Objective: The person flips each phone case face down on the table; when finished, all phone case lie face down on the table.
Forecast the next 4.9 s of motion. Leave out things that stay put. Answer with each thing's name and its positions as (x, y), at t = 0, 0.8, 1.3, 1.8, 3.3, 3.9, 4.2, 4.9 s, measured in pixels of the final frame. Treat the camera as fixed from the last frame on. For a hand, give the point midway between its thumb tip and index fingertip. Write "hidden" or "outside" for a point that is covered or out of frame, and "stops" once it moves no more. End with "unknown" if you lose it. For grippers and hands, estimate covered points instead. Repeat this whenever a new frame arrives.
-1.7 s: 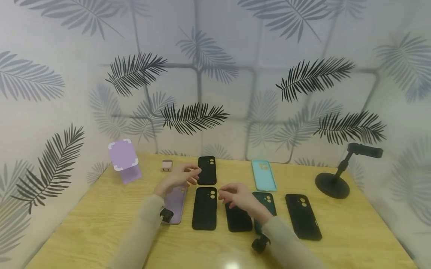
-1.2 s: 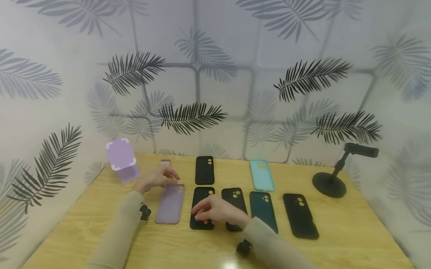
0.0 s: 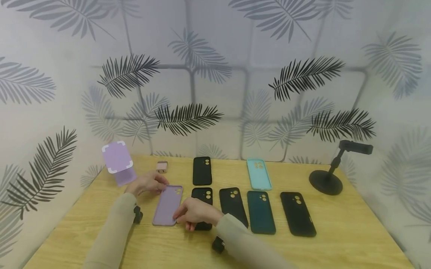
left hand: (173, 183) (176, 174) (181, 175) (179, 183) (182, 178) (195, 183) (197, 186) (200, 184)
right hand: (180, 214) (174, 205) (176, 200) (183, 195) (187, 196) (210, 195) (214, 196) (210, 198)

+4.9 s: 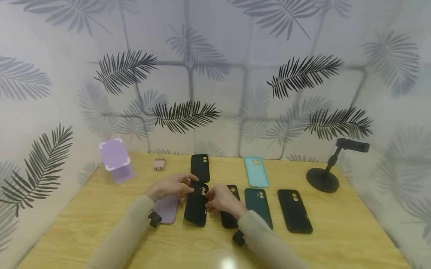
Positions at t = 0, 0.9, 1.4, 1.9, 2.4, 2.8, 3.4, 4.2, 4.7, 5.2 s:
left hand: (198, 182) (204, 178) (203, 176) (201, 182) (196, 185) (195, 184) (195, 184) (194, 168) stops
right hand: (208, 196) (198, 191) (199, 190) (205, 185) (208, 188) (209, 192) (210, 193) (211, 175) stops

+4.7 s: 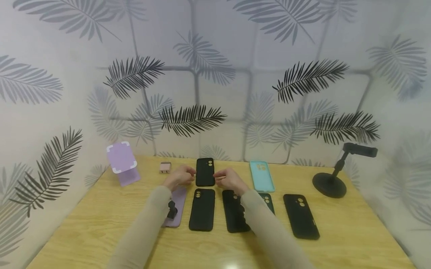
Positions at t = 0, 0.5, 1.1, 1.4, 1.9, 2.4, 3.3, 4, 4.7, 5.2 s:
left hand: (198, 172) (199, 171) (205, 163) (208, 164) (210, 168) (207, 171) (202, 172) (207, 170) (219, 185) (223, 194)
right hand: (216, 175) (215, 178) (211, 173) (210, 170) (210, 168) (215, 171) (216, 174) (227, 174) (241, 188) (245, 198)

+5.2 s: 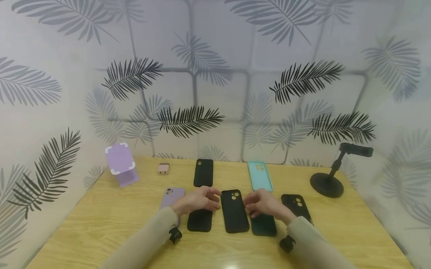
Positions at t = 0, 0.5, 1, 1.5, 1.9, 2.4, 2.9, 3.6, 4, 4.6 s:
black phone case: (235, 211) (232, 210) (229, 208) (227, 204) (229, 205) (233, 206) (233, 210) stops
left hand: (221, 194) (222, 191) (222, 189) (224, 185) (229, 192) (227, 198) (225, 200) (221, 200) (225, 194) (245, 198)
right hand: (243, 199) (240, 199) (239, 199) (233, 198) (228, 195) (235, 197) (242, 200) (240, 203) (244, 198) (264, 202)

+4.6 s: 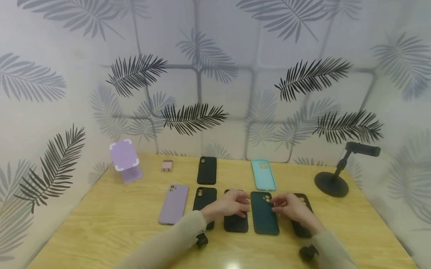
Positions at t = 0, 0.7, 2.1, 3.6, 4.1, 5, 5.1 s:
left hand: (248, 197) (254, 198) (263, 197) (256, 199) (255, 195) (258, 176) (257, 176)
right hand: (267, 200) (268, 203) (262, 194) (271, 200) (271, 197) (273, 179) (272, 178)

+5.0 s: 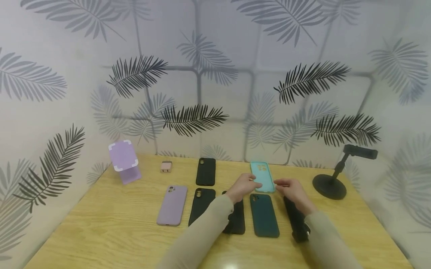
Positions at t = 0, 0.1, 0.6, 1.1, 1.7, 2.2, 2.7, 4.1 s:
right hand: (271, 180) (271, 180) (269, 180) (267, 178) (264, 176) (261, 172) (263, 173) (269, 177)

